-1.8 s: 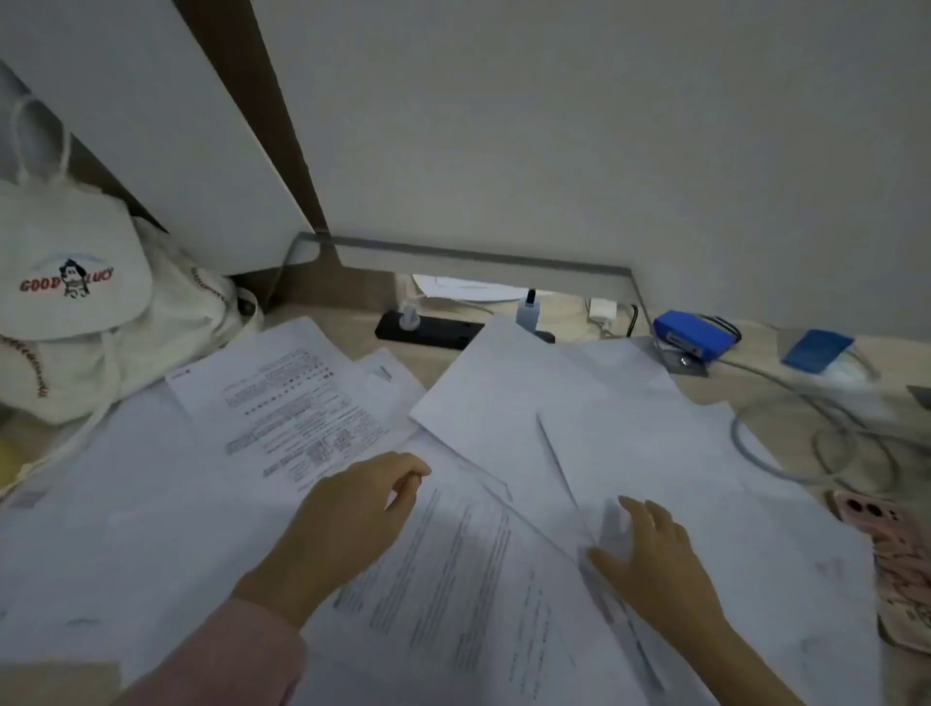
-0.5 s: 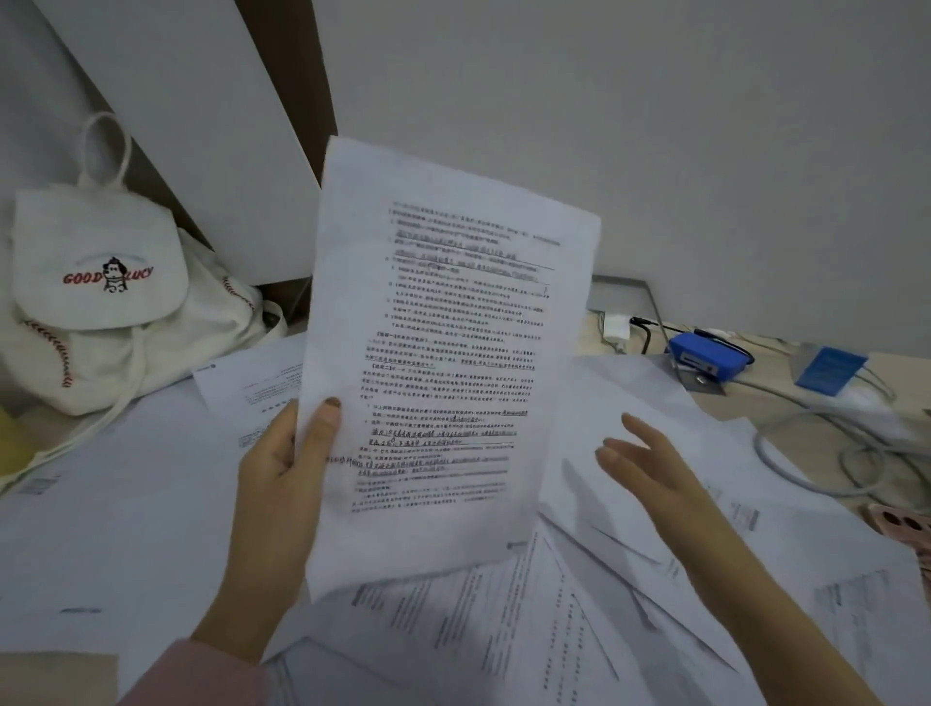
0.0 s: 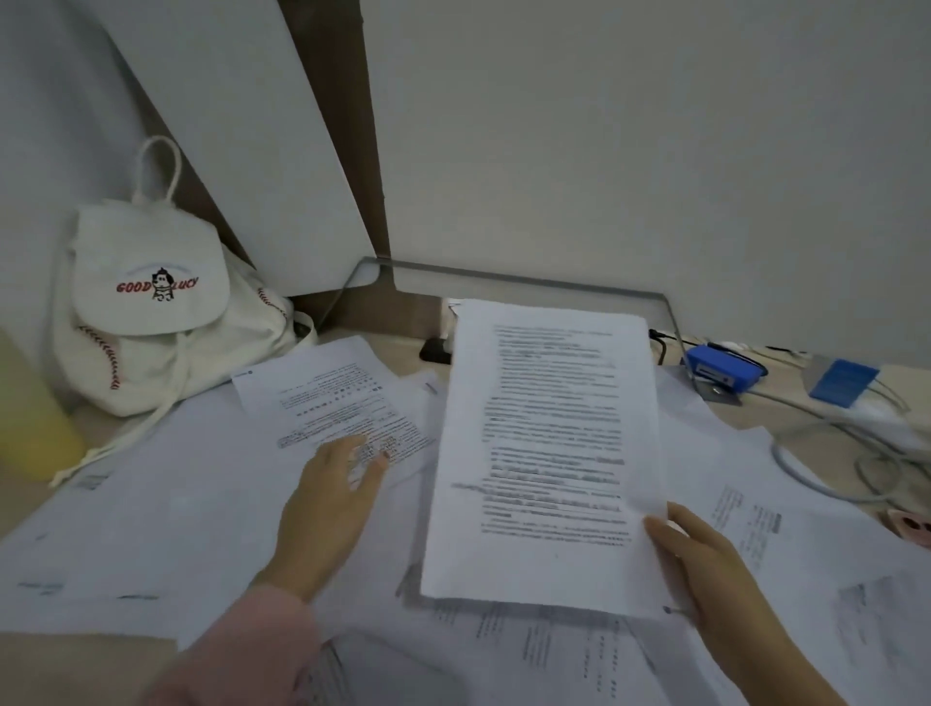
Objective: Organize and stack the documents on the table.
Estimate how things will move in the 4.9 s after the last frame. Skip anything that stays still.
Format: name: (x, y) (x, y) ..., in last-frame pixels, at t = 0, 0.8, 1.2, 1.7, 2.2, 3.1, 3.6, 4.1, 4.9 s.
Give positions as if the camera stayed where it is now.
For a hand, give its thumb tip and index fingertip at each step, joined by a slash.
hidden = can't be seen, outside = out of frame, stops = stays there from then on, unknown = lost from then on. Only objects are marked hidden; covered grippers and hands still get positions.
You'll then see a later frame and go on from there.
stack of printed papers: (550, 459) (541, 508) (582, 612) (585, 644) (497, 557) (548, 516) (560, 493) (573, 469) (358, 551)
printed sheet with table and heading: (335, 408) (374, 450) (458, 546) (463, 567) (494, 546) (546, 511) (553, 488) (560, 460) (366, 539)
printed text sheet: hidden hidden (268, 535) (268, 535) (268, 535) (281, 528) (284, 428) (331, 518) hidden
left hand: (383, 450)/(372, 436) (367, 467)/(382, 462) (530, 523)/(507, 462) (409, 518)/(388, 502) (406, 525)/(407, 537) (319, 683)/(342, 582) (237, 476)/(261, 459) (273, 526)/(290, 502) (263, 569)/(268, 533)
right hand: (644, 522)/(622, 510) (633, 569)/(610, 550) (638, 605)/(612, 582) (624, 621)/(590, 582) (558, 555)/(538, 557) (613, 575)/(589, 556) unknown

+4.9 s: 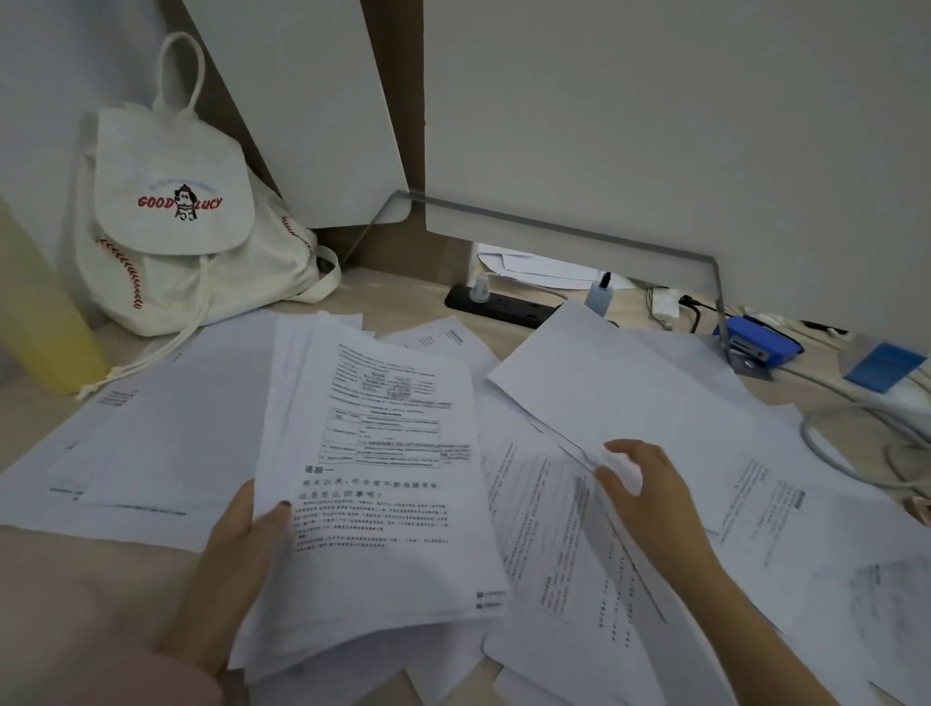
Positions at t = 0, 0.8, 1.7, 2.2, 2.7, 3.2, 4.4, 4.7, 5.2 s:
stack of printed papers: (378, 488) (327, 484) (13, 572) (16, 613) (159, 570) (314, 524) (248, 523) (232, 604) (239, 604)
printed sheet with table and heading: (390, 477) (339, 468) (30, 537) (29, 588) (174, 550) (321, 507) (259, 504) hidden hidden
few printed sheets with tables: (175, 429) (175, 429) (68, 412) (91, 412) (399, 466) (618, 481) (276, 617) (131, 633) (246, 543)
left hand: (290, 496)/(296, 462) (241, 517)/(246, 480) outside outside (7, 641)/(39, 591) (216, 549)/(226, 510) (143, 564)/(154, 523) (163, 564)/(170, 530) (170, 559)/(179, 524)
right hand: (598, 464)/(603, 440) (491, 652)/(500, 574) (261, 437)/(266, 440) (271, 433)/(289, 399) (529, 453)/(519, 442) (726, 455)/(712, 459) (474, 442)/(459, 427) (305, 421)/(318, 398) (307, 470)/(304, 398)

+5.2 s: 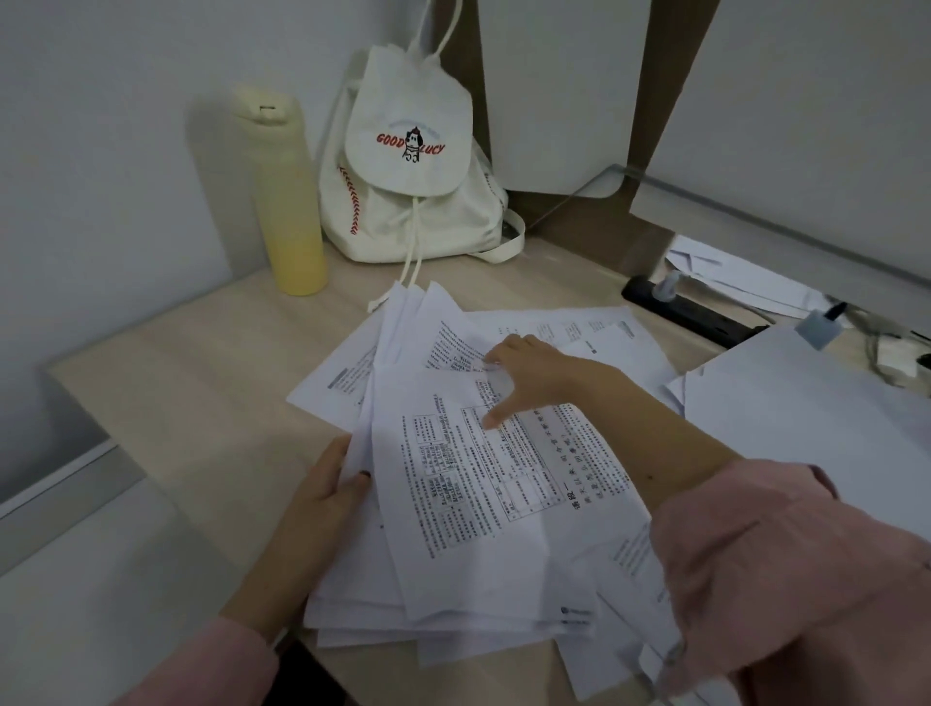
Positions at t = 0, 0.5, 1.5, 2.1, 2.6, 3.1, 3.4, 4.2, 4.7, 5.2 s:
stack of printed papers: (422, 524) (444, 504) (481, 463) (507, 467) (480, 474) (510, 496) (526, 501) (534, 500) (497, 494) (478, 514)
few printed sheets with tables: (502, 480) (499, 404) (486, 449) (513, 453) (490, 453) hidden hidden hidden hidden hidden
printed sheets with text boxes: hidden hidden (661, 523) (677, 511) (706, 431) (568, 504) (540, 503) (554, 505) (640, 423) (574, 439)
left hand: (372, 462)/(390, 436) (360, 462)/(377, 441) (398, 453)/(407, 431) (422, 457)/(430, 434) (420, 455)/(429, 434) (417, 447)/(436, 433) (434, 454)/(433, 437) (428, 449)/(437, 441) (418, 443)/(429, 437) (444, 452)/(431, 436)
right hand: (479, 422)/(481, 352) (559, 332)/(569, 342) (680, 480)/(723, 449) (714, 511)/(719, 476) (766, 434)/(732, 380) (680, 471)/(656, 458) (644, 482)/(614, 491) (691, 481)/(652, 488) (709, 465)/(703, 437) (545, 500)/(544, 467)

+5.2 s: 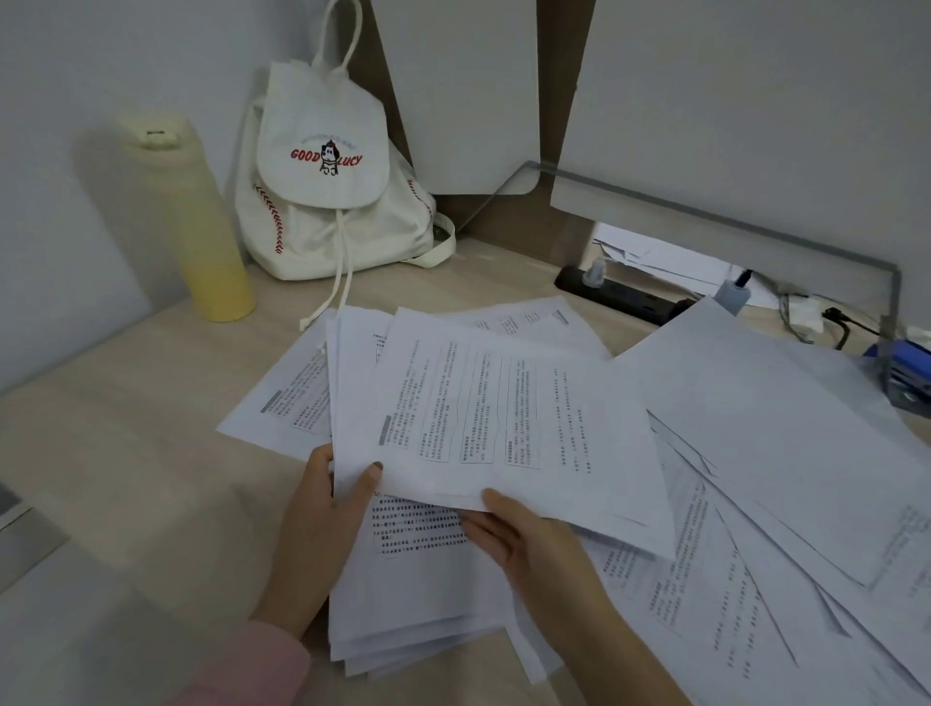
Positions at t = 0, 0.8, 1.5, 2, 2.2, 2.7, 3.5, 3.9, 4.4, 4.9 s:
stack of printed papers: (422, 517) (449, 506) (402, 498) (375, 509) (308, 511) (155, 539) (219, 512) (283, 493) (261, 526) (300, 523)
printed sheets with text boxes: (509, 429) (493, 418) (402, 483) (377, 516) (307, 510) (160, 546) (226, 511) (288, 491) (227, 516) (305, 521)
single sheet with text boxes: (284, 400) (284, 400) (284, 400) (280, 401) (278, 402) (274, 402) (401, 313) (476, 121) (284, 556) (397, 304)
left hand: (381, 461)/(368, 447) (345, 452)/(354, 444) (309, 467)/(307, 436) (309, 488)/(304, 456) (222, 495)/(213, 455) (37, 540)/(25, 502) (121, 510)/(119, 469) (185, 487)/(190, 446) (167, 476)/(218, 460) (196, 483)/(218, 469)
right hand: (484, 493)/(483, 461) (627, 491)/(618, 492) (529, 531)/(525, 532) (491, 495)/(481, 481) (464, 451)/(459, 437) (326, 484)/(359, 403) (469, 356)/(465, 346) (522, 226)/(493, 249) (418, 486)/(383, 492) (550, 290)/(556, 285)

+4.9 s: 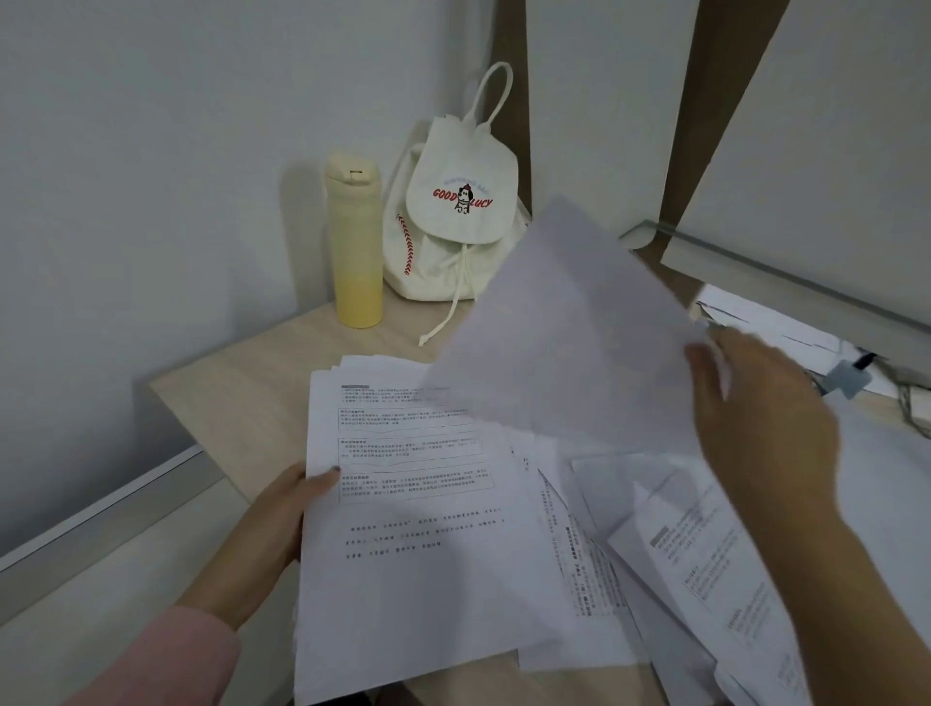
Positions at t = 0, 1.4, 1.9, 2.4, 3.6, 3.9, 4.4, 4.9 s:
stack of printed papers: (422, 517) (361, 507) (360, 515) (375, 523) (345, 549) (387, 538) (449, 382) (556, 339)
printed sheets with text boxes: (422, 517) (361, 507) (360, 514) (375, 521) hidden hidden hidden hidden
densely printed sheets: (582, 575) (582, 575) (553, 544) (552, 518) (361, 535) (386, 503) (468, 368) (583, 337)
left hand: (350, 463)/(358, 455) (286, 471)/(253, 417) (285, 483)/(270, 459) (309, 477)/(312, 406) (256, 454)/(269, 442) (308, 498)/(300, 467) (354, 436)/(352, 370) (443, 378)/(442, 324)
right hand: (696, 348)/(696, 343) (523, 473)/(541, 431) (527, 507)/(526, 449) (578, 374)/(549, 360) (465, 482)/(485, 446) (480, 483)/(493, 496) (536, 426)/(525, 391) (608, 382)/(602, 347)

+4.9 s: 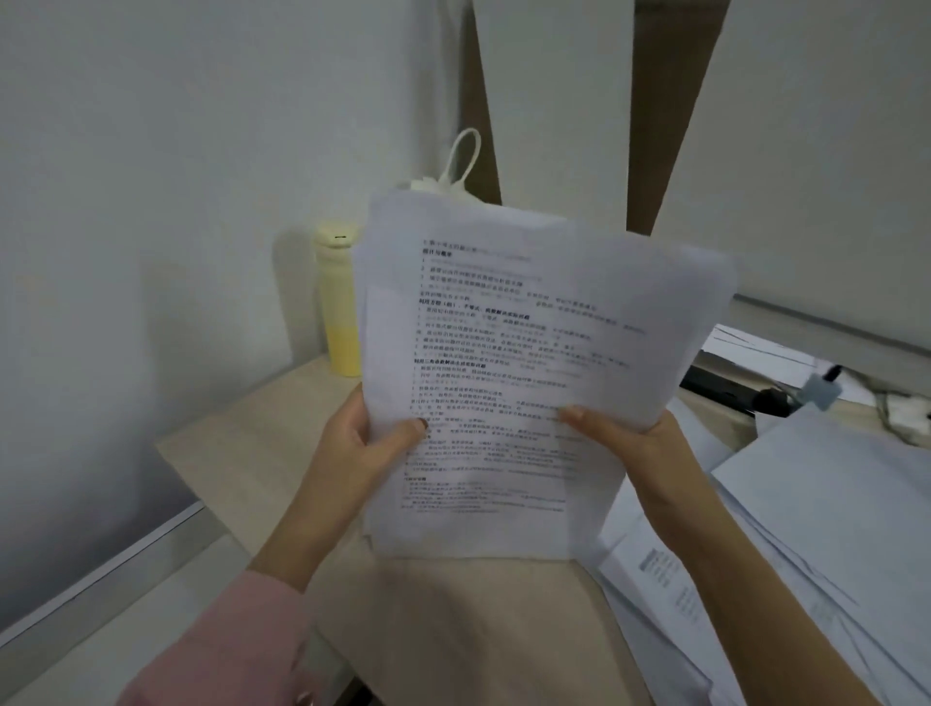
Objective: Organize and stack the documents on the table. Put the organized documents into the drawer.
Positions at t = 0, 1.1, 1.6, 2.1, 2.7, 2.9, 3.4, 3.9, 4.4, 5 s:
stack of printed papers: (516, 378) (507, 400) (423, 484) (378, 479) (728, 484) stops
densely printed sheets: (524, 378) (507, 403) (424, 486) (378, 480) (728, 484) stops
printed sheet with blank back: (836, 509) (836, 509) (836, 509) (836, 509) (836, 509) outside outside outside outside outside
white sheets with boxed text: hidden hidden hidden hidden hidden hidden (788, 520) (749, 591) (756, 639) (716, 624)
left hand: (424, 420)/(420, 371) (452, 504)/(440, 474) (343, 477)/(335, 447) (408, 522)/(405, 507) (669, 556)/(672, 519) (743, 594)/(759, 569) (861, 585)/(829, 565) (815, 626)/(813, 605) (702, 553)/(705, 531) (671, 528)/(634, 458)
right hand: (570, 413)/(565, 381) (547, 479)/(535, 463) (486, 541)/(461, 517) (487, 549)/(471, 542) (877, 648)/(920, 611) (917, 652)/(924, 626) outside/(867, 608) (831, 676)/(834, 599) outside outside

